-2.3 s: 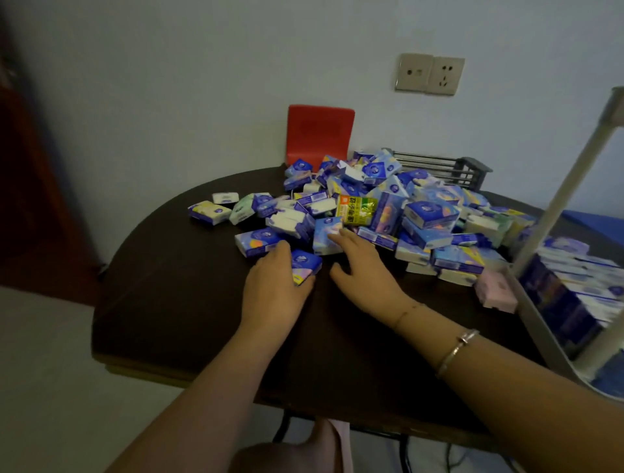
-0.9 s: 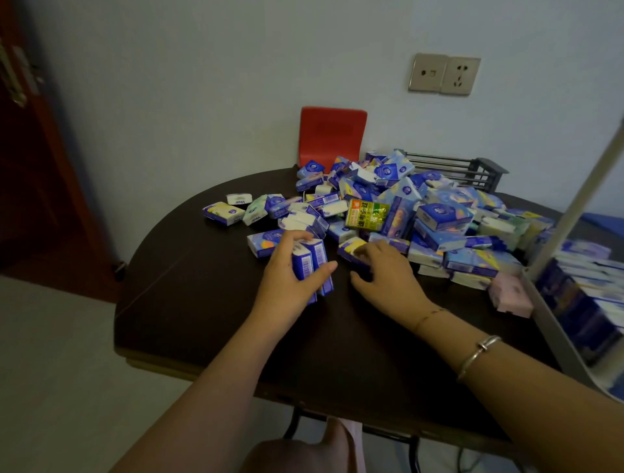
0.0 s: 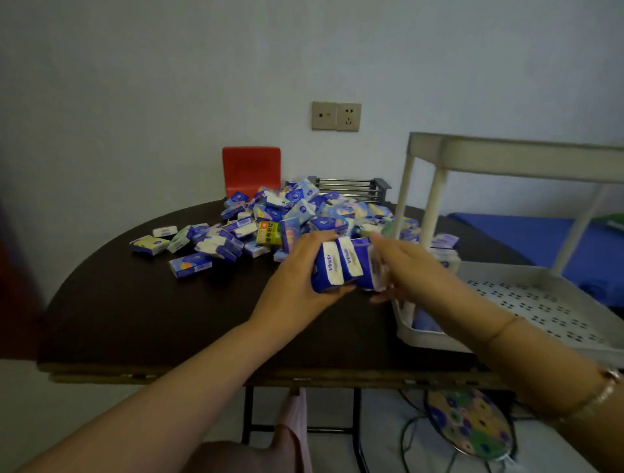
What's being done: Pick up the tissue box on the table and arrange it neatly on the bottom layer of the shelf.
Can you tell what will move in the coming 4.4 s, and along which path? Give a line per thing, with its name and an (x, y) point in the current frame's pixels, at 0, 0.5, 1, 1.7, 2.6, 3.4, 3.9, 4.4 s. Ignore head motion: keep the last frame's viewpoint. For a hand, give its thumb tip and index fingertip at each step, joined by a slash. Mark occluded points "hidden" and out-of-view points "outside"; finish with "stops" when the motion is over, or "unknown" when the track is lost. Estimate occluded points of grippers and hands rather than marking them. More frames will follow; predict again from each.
bunch of dark blue tissue packs: (343, 263) (491, 271) (521, 278) (462, 288) (459, 282) stops
bunch of blue and white tissue packs: (327, 225) (327, 225) (327, 225) (327, 225) (327, 225) (327, 225) (320, 230) (292, 273)
left hand: (354, 288)/(339, 233) (488, 303)/(478, 235) (480, 303)/(491, 255) (412, 323)/(416, 295) (414, 322)/(430, 287) (296, 291)/(288, 263) (286, 283)/(282, 261) (296, 298)/(284, 254)
right hand: (367, 229)/(365, 244) (474, 284)/(499, 255) (511, 287)/(532, 256) (464, 309)/(481, 259) (484, 300)/(485, 277) (330, 276)/(327, 254) (317, 243)/(326, 217) (278, 276)/(285, 266)

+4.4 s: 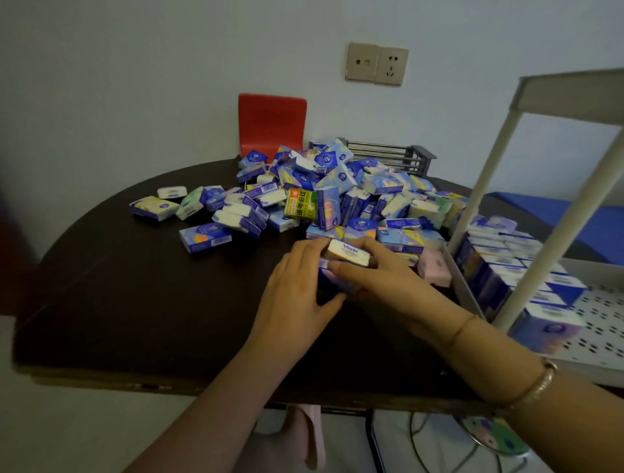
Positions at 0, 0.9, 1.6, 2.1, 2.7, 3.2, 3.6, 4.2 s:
bunch of blue and white tissue packs: (343, 262) (310, 265) (320, 274) (378, 283) outside outside (594, 322) (591, 335)
left hand: (348, 294)/(334, 236) (324, 278)/(298, 225) (335, 284)/(328, 235) (393, 311)/(377, 255) outside (617, 333)/(597, 305) (586, 351)/(555, 281) (531, 337)/(511, 278)
right hand: (327, 265)/(333, 252) (337, 293)/(313, 260) (387, 259)/(392, 221) (431, 285)/(432, 254) outside outside (589, 338)/(583, 286) (579, 346)/(554, 322)

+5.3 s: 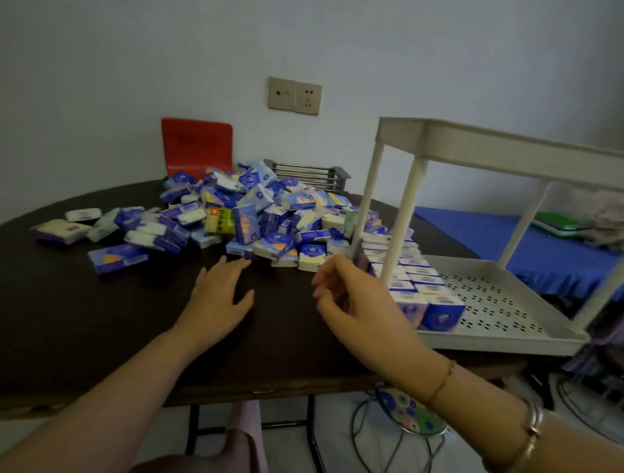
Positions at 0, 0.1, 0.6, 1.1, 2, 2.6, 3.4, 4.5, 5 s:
bunch of blue tissue packs: (273, 247) (273, 247) (255, 249) (219, 258) (230, 257) (232, 257) (323, 253) (436, 258) (442, 263)
left hand: (258, 288)/(252, 254) (245, 281)/(235, 249) (243, 271)/(234, 244) (218, 259)/(218, 250) (246, 239)/(236, 231) (247, 245)/(229, 225) (329, 258)/(319, 216) (418, 253)/(409, 235) (418, 253)/(412, 234)
right hand: (316, 291)/(311, 281) (295, 283)/(288, 271) (260, 259)/(259, 245) (266, 254)/(260, 242) (261, 278)/(284, 253) (268, 256)/(272, 240) (345, 274)/(343, 233) (436, 272)/(452, 247) (434, 280)/(439, 272)

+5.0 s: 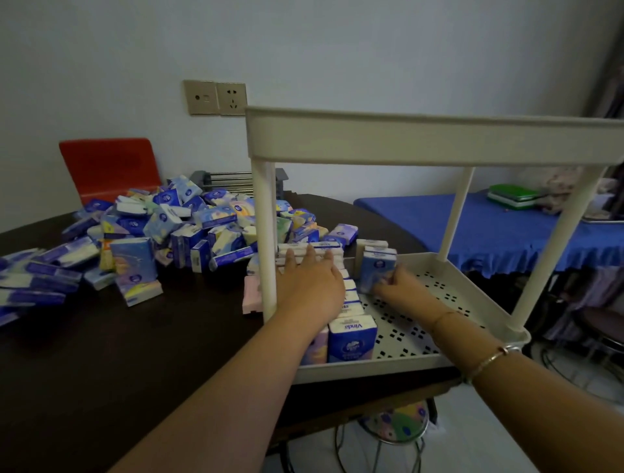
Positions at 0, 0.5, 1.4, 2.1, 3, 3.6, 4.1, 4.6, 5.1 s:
bunch of blue tissue packs: (375, 265) (359, 266) (356, 254) stops
bunch of light blue tissue packs: (134, 259) (134, 259) (134, 259) (131, 261) (56, 299) (49, 303) (62, 299) (71, 302) (132, 309)
left hand: (332, 263)/(330, 240) (333, 262)/(330, 241) (209, 302)/(248, 293) (82, 314)/(72, 291) (50, 299)/(28, 273) (20, 285)/(21, 292) (55, 292)/(22, 293) (52, 300)/(31, 264) (105, 317)/(78, 274)
right hand: (367, 286)/(377, 274) (360, 291)/(363, 286) (285, 332)/(260, 320) (127, 270)/(145, 231) (119, 282)/(121, 274) (64, 310)/(57, 292) (162, 227)/(159, 217) (134, 250)/(118, 225) (163, 232)/(134, 222)

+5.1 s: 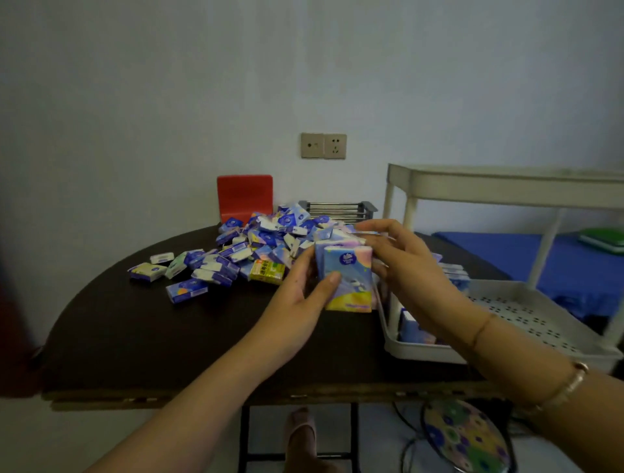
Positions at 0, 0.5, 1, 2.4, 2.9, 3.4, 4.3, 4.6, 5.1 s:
bunch of light blue tissue packs: (346, 275) (491, 272) (498, 305) (468, 302) (468, 295) stops
blue tissue pack with orange spot: (186, 290) (186, 290) (186, 290) (186, 290) (186, 290) (186, 290) (199, 290) (213, 301) (268, 287)
pair of dark blue tissue packs: (212, 274) (212, 274) (212, 274) (212, 274) (212, 274) (212, 274) (219, 271) (251, 283) (307, 276)
left hand: (340, 275)/(337, 250) (482, 268)/(475, 237) (457, 287)/(443, 264) (453, 291)/(443, 275) (451, 292)/(462, 274) (256, 304)/(265, 285) (204, 300)/(183, 275) (218, 301)/(204, 288) (282, 284)/(271, 257)
right hand: (366, 235)/(355, 228) (485, 279)/(476, 238) (488, 303)/(491, 282) (463, 320)/(460, 306) (490, 297)/(481, 279) (309, 301)/(302, 281) (213, 275)/(219, 255) (248, 276)/(254, 276) (312, 276)/(304, 271)

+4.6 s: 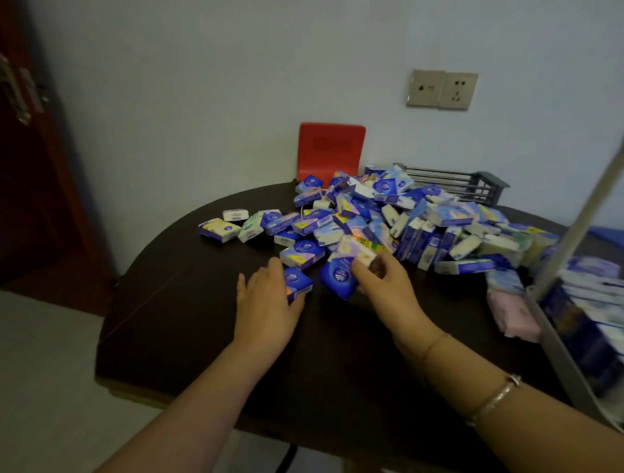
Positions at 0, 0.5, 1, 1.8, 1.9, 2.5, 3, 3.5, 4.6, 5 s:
blue tissue pack with orange spot: (295, 283) (403, 297) outside outside outside outside outside outside hidden hidden
pair of dark blue tissue packs: (346, 268) (460, 284) outside outside outside outside outside outside hidden hidden
left hand: (304, 287)/(288, 266) (444, 304)/(416, 250) outside outside outside outside outside outside (306, 281)/(299, 245) (311, 260)/(288, 235)
right hand: (349, 261)/(354, 260) (488, 294)/(452, 274) outside outside outside outside outside outside (374, 293)/(367, 273) (338, 251)/(333, 226)

